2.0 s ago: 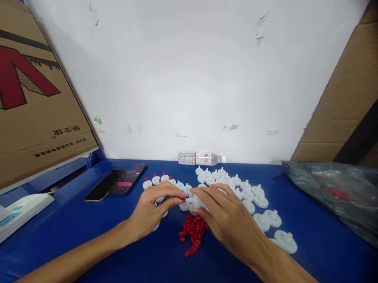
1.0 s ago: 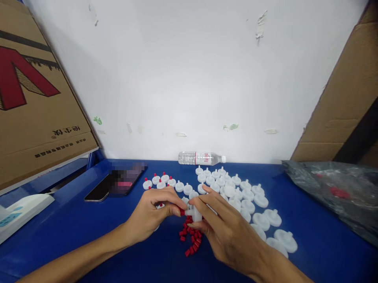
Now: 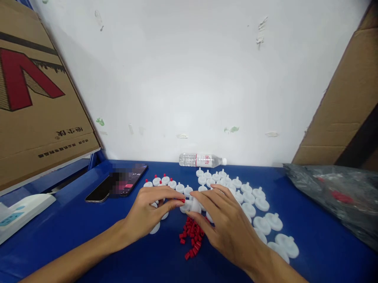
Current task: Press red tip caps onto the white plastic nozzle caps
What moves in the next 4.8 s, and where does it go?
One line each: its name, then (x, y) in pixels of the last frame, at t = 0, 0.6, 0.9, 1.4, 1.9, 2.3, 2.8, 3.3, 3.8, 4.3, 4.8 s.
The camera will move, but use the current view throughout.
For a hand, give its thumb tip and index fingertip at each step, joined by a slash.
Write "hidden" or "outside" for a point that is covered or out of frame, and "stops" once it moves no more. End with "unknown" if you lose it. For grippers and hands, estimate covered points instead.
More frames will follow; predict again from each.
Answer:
white plastic nozzle cap: (194, 205) (176, 196) (175, 203) stops
white plastic nozzle cap: (180, 189) (180, 189) (180, 189) (180, 189) (180, 189) (179, 192) (178, 188) (195, 206) (196, 207) (192, 214) (188, 197)
small red tip cap: (182, 200) (179, 199) (177, 198) stops
left hand: (183, 203)/(187, 202) (171, 189)/(179, 190) (176, 196)/(177, 199) (176, 188)/(179, 189) (177, 193)/(181, 192) (176, 189)/(178, 189) (175, 186)/(176, 184) (178, 208)/(184, 208) (182, 211)/(189, 204) (183, 217)/(181, 219) (179, 202)/(185, 194)
right hand: (192, 210)/(189, 194) (203, 199)/(195, 184) (203, 201)/(195, 188) (203, 202)/(192, 193) (206, 201)/(193, 195) (204, 202)/(193, 198) (205, 202)/(193, 200) (193, 211)/(190, 198) (195, 211)/(188, 194) (194, 219)/(186, 206) (193, 210)/(192, 182)

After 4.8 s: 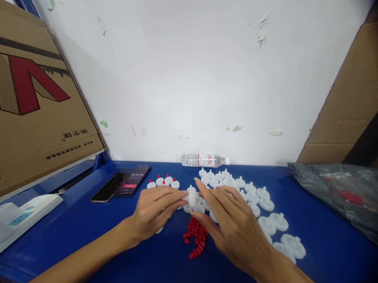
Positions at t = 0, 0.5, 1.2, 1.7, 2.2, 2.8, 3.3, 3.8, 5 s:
white plastic nozzle cap: (191, 197) (180, 185) (182, 193) hidden hidden hidden hidden hidden (182, 192)
white plastic nozzle cap: (190, 207) (190, 207) (190, 207) (187, 210) (201, 200) (204, 198) (205, 199) (202, 203) (196, 213)
small red tip cap: hidden hidden hidden hidden hidden hidden (187, 198) (188, 198) (185, 208)
left hand: (182, 202)/(189, 194) (175, 184)/(184, 184) (179, 191)/(187, 188) (185, 205)/(190, 208) (183, 202)/(190, 198) (189, 218)/(197, 220) (184, 200)/(191, 199) (186, 200)/(192, 198) (184, 208)/(184, 220)
right hand: (196, 210)/(195, 182) (211, 204)/(201, 184) (210, 204)/(199, 190) (206, 202)/(197, 200) (203, 203)/(198, 191) (205, 202)/(200, 189) (205, 202)/(200, 189) (203, 206)/(196, 194) (199, 218)/(190, 202)

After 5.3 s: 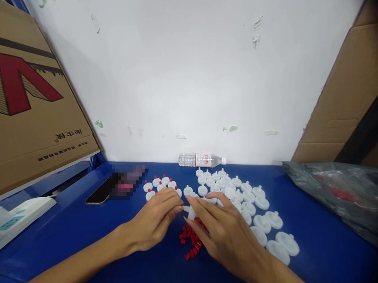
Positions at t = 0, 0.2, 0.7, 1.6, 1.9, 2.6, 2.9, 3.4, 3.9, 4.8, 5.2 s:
white plastic nozzle cap: (191, 212) (191, 205) (175, 218) hidden hidden (175, 217) stops
white plastic nozzle cap: (192, 201) (192, 201) (192, 201) (192, 201) (196, 205) (191, 202) (190, 201) (186, 204) (184, 198) (183, 205) (183, 205)
white plastic nozzle cap: (194, 212) (194, 212) (194, 212) (194, 212) (194, 212) (194, 212) (194, 212) (194, 212) (194, 212) (202, 201) (201, 202)
left hand: (181, 207)/(181, 219) (180, 204)/(183, 208) (172, 213)/(172, 215) (185, 224)/(187, 222) (183, 220)/(184, 222) (180, 201)/(187, 199) (178, 200)/(186, 195) (176, 202)/(183, 209) (180, 199)/(190, 196) (179, 216)/(190, 213) (188, 221)/(194, 220)
right hand: (192, 216)/(185, 199) (192, 211)/(187, 194) (194, 202)/(184, 192) (200, 200)/(193, 206) (196, 201)/(188, 202) (196, 205)/(184, 196) (195, 205)/(183, 199) (193, 207)/(181, 208) (200, 194)/(194, 190) (194, 203)/(195, 196) (198, 199)/(190, 194)

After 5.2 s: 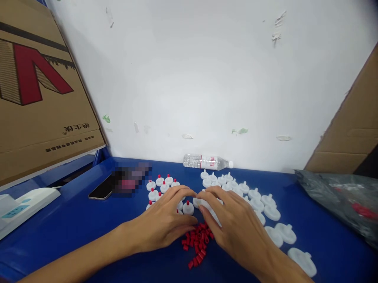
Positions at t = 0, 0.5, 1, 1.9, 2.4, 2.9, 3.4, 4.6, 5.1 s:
white plastic nozzle cap: (207, 206) (206, 206) (204, 200) (196, 210) (198, 211) (195, 219) (188, 213) stops
white plastic nozzle cap: (197, 202) (197, 202) (197, 202) (197, 202) (197, 202) (197, 202) (197, 202) hidden (204, 207)
left hand: (192, 225)/(199, 225) (192, 226)/(195, 229) (186, 207)/(191, 205) (187, 208)/(189, 210) (188, 211)/(193, 209) (192, 218)/(197, 218) (189, 214)/(194, 209) (191, 228)/(191, 232) (187, 203)/(191, 203)
right hand: (205, 204)/(196, 198) (206, 202)/(199, 200) (208, 204)/(197, 184) (201, 215)/(187, 204) (197, 217)/(186, 203) (216, 206)/(196, 188) (206, 206)/(194, 200) (204, 204)/(199, 210) (202, 210)/(196, 203)

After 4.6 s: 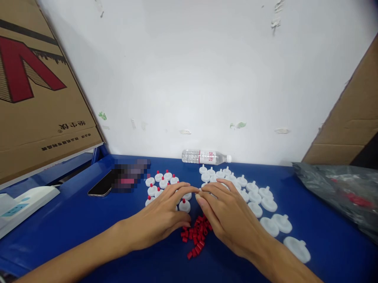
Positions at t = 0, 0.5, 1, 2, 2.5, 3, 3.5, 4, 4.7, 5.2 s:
white plastic nozzle cap: hidden (202, 200) (199, 202) (194, 203) (195, 205) (196, 200) (195, 202) stops
white plastic nozzle cap: hidden hidden hidden hidden hidden hidden hidden (209, 204) (207, 202) (204, 191)
small red tip cap: hidden hidden (181, 186) (184, 199) (185, 202) (195, 191) (195, 194) stops
left hand: (189, 221)/(190, 224) (185, 197)/(188, 197) (183, 190)/(189, 186) (185, 200)/(186, 212) (184, 203)/(183, 214) (184, 228)/(185, 234) (184, 231)/(185, 234) (184, 229)/(186, 233) (187, 210)/(194, 214) (183, 198)/(189, 195)
right hand: (202, 197)/(197, 204) (200, 203)/(194, 197) (205, 206)/(190, 200) (207, 211)/(194, 221) (198, 211)/(190, 217) (196, 208)/(188, 199) (196, 207)/(190, 204) (208, 205)/(208, 200) (208, 203)/(207, 197) (204, 196)/(200, 184)

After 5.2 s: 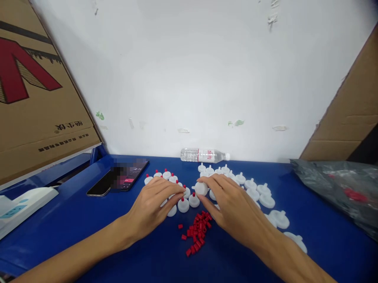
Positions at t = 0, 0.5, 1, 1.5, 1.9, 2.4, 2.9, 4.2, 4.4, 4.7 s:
white plastic nozzle cap: (201, 189) (196, 194) (192, 199) (193, 198) (213, 191) (209, 194) (208, 195) (200, 197) (196, 201) (193, 201)
small red tip cap: hidden (183, 195) (182, 197) (184, 200) (204, 188) (203, 191) (204, 191) hidden hidden hidden
left hand: (180, 196)/(186, 193) (181, 199)/(187, 192) (179, 198)/(181, 208) (184, 203)/(188, 205) (184, 233)/(185, 234) (182, 229)/(181, 232) (181, 215)/(179, 219) (179, 200)/(188, 201) (181, 203)/(189, 202) (181, 206)/(190, 205)
right hand: (201, 194)/(197, 183) (195, 199)/(191, 188) (191, 209)/(184, 192) (196, 200)/(185, 196) (209, 187)/(206, 189) (206, 191)/(204, 194) (206, 192)/(203, 193) (200, 196)/(194, 196) (199, 200)/(191, 202) (200, 202)/(187, 197)

